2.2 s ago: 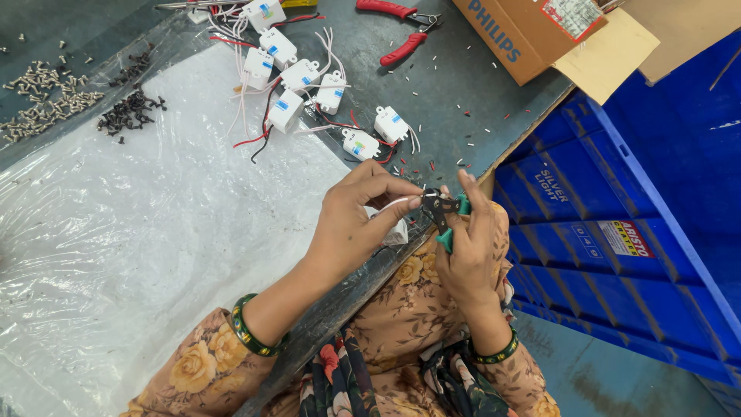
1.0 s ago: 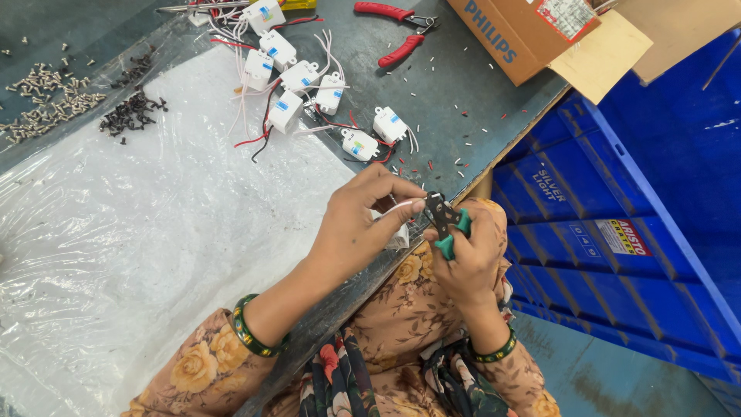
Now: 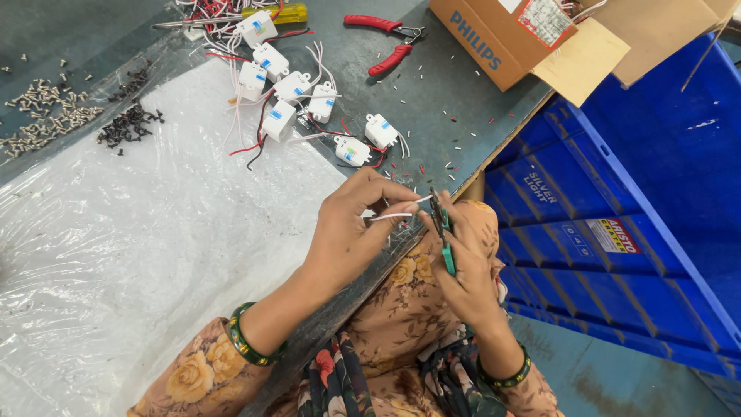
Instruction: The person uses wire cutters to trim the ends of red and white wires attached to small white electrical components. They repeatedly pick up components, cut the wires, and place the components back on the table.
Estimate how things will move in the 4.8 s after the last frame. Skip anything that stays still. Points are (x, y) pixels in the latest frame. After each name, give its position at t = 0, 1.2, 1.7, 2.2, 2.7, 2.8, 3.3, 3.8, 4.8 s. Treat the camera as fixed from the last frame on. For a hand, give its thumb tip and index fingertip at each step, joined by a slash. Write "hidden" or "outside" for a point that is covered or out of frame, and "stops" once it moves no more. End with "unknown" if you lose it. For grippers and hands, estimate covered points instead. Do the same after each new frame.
green-handled wire stripper: (443, 229) (433, 235) (439, 230) (436, 240) (504, 233) (491, 230) (472, 240) (454, 238) (452, 242)
white electrical component with wires: (369, 217) (370, 216) (383, 230) (374, 258) (383, 251) (385, 242) (393, 239) stops
left hand: (411, 208)/(413, 196) (409, 203)/(412, 191) (409, 206)/(405, 196) (412, 224)/(406, 223) (411, 224)/(407, 212) (412, 218)/(401, 202) (414, 216)/(420, 207) (421, 222)/(419, 218) (421, 225)/(420, 218)
right hand: (438, 260)/(424, 215) (436, 261)/(422, 212) (426, 245)/(439, 238) (422, 264)/(431, 258) (504, 244)/(468, 242) (485, 247)/(455, 246) (458, 254)/(460, 237) (453, 268)/(446, 232) (441, 258)/(449, 241)

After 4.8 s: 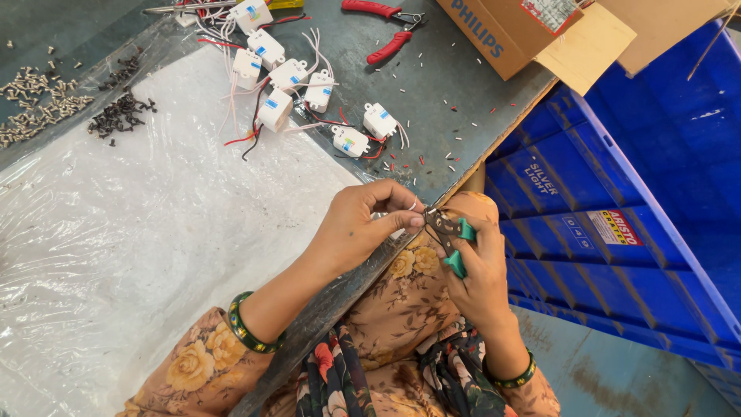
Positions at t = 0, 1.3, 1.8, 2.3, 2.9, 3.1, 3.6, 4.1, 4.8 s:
green-handled wire stripper: (450, 235) (451, 247) (480, 237) (511, 257) (487, 294) (492, 294) (518, 286) (551, 271) (463, 207)
white electrical component with wires: (394, 229) (392, 258) (393, 266) (393, 275) outside outside hidden hidden hidden
white electrical component with wires: (380, 120) (380, 120) (380, 120) (380, 120) (380, 120) (380, 120) (380, 120) (491, 146) (457, 230)
left hand: (418, 218)/(417, 211) (432, 228)/(413, 230) (429, 225)/(429, 229) (408, 265)/(410, 261) outside outside (389, 131)/(418, 117) (457, 154)/(458, 107) (425, 252)/(453, 195)
right hand: (439, 251)/(447, 234) (436, 259)/(437, 261) (488, 261)/(444, 267) (524, 271)/(490, 286) (495, 291)/(486, 299) (501, 289)/(491, 295) (529, 286)/(520, 289) (556, 274)/(543, 275) (430, 232)/(426, 234)

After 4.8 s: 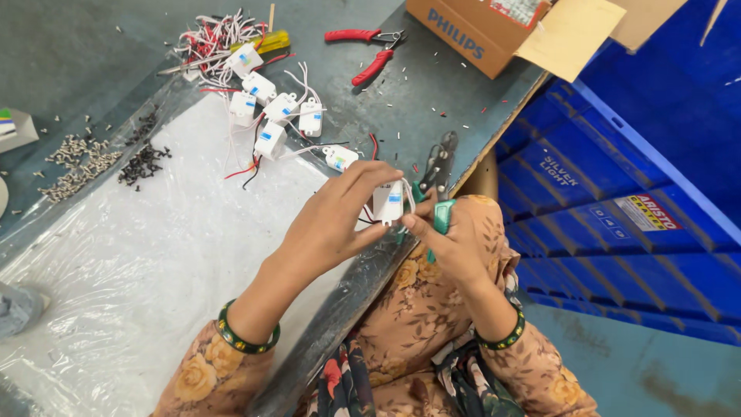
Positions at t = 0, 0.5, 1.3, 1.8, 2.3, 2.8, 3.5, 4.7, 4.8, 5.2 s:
green-handled wire stripper: (435, 189) (465, 180) (465, 184) (458, 197) (461, 205) (437, 211) (433, 217) (438, 224) stops
white electrical component with wires: (389, 200) (375, 263) (366, 258) (360, 255) (362, 245) (351, 233) stops
left hand: (386, 230)/(396, 174) (366, 287)/(410, 258) (400, 243)/(403, 238) (401, 243)/(406, 241) (401, 227)/(398, 222) (388, 210)/(394, 205) (392, 212)/(399, 204) (398, 217)/(405, 210) stops
right hand: (407, 216)/(406, 219) (433, 218)/(433, 211) (427, 227)/(423, 217) (428, 233)/(425, 226) (421, 224)/(417, 218) (437, 232)/(429, 202) (421, 227)/(430, 212) (423, 233)/(436, 229) (424, 230)/(435, 226) (428, 228)/(437, 225)

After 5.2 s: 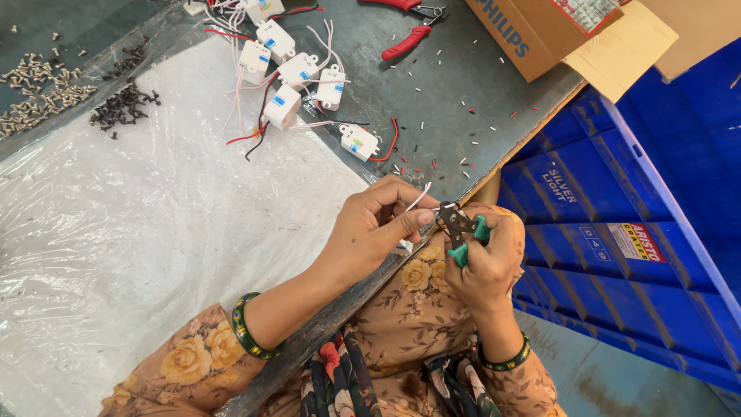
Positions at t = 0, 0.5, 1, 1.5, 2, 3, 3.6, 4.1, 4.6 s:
green-handled wire stripper: (460, 229) (460, 232) (443, 261) (431, 267) (433, 270) (463, 251) (463, 255) (485, 246) (495, 226)
white electrical component with wires: (404, 246) (408, 248) (393, 258) (376, 269) (379, 268) hidden hidden hidden hidden
left hand: (429, 217)/(433, 212) (433, 221)/(433, 219) (434, 236)/(413, 245) (433, 232)/(420, 252) (430, 231)/(418, 251) (434, 233)/(433, 231) (437, 237)/(435, 235) (434, 241)/(442, 235) (430, 226)/(443, 226)
right hand: (447, 233)/(459, 231) (441, 235)/(452, 229) (425, 277)/(428, 277) (450, 299)/(418, 318) (459, 291)/(404, 268) (453, 260)/(462, 242) (458, 272)/(470, 265) (497, 268)/(446, 270) (460, 244)/(449, 226)

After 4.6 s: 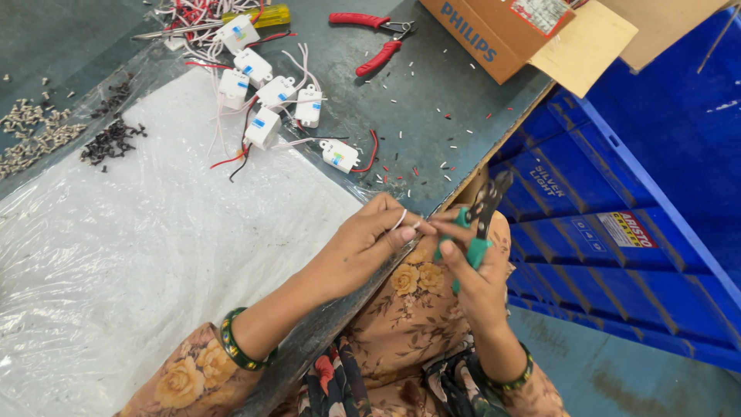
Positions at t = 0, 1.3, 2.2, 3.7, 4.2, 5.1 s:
green-handled wire stripper: (478, 226) (438, 225) (441, 237) (431, 256) (475, 232) (474, 228)
left hand: (411, 231)/(426, 230) (402, 218)/(408, 214) (405, 223)/(406, 219) (408, 234)/(398, 248) (408, 226)/(407, 230) (366, 194)/(373, 169)
right hand: (446, 247)/(435, 230) (439, 241)/(435, 225) (413, 244)/(436, 238) (422, 282)/(404, 272) (487, 249)/(443, 251) (480, 240)/(447, 251)

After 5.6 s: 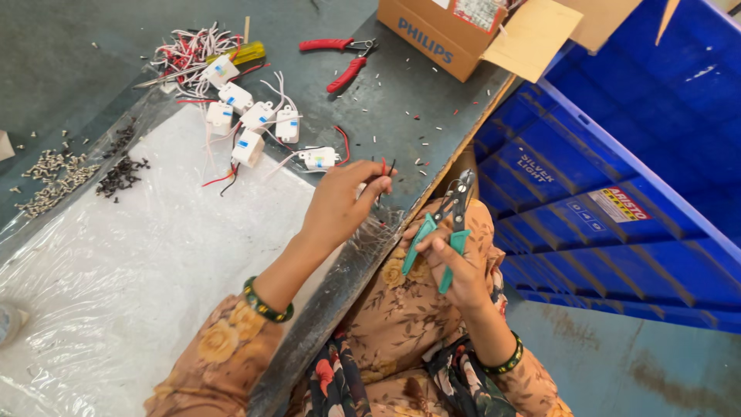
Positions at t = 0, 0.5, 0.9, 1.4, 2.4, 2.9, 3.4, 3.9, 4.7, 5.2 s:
green-handled wire stripper: (446, 222) (400, 221) (391, 220) (399, 225) (387, 251) (415, 229) (424, 209) (409, 207) (397, 212) (397, 216)
white electrical component with wires: (364, 191) (341, 209) (321, 224) (325, 225) hidden hidden hidden (357, 216) stops
left hand: (388, 185)/(388, 176) (348, 214)/(351, 207) (352, 214)/(353, 210) (356, 219)/(359, 212) (354, 216)/(361, 229) (352, 213)/(370, 212) (361, 225)/(367, 215) (352, 210)/(361, 208) stops
right hand: (442, 242)/(424, 248) (404, 239)/(398, 222) (400, 245)/(382, 210) (387, 235)/(400, 223) (411, 259)/(390, 283) (406, 245)/(394, 249) (402, 224)/(401, 218) (414, 227)/(406, 204) (407, 236)/(396, 212) (402, 238)/(395, 216)

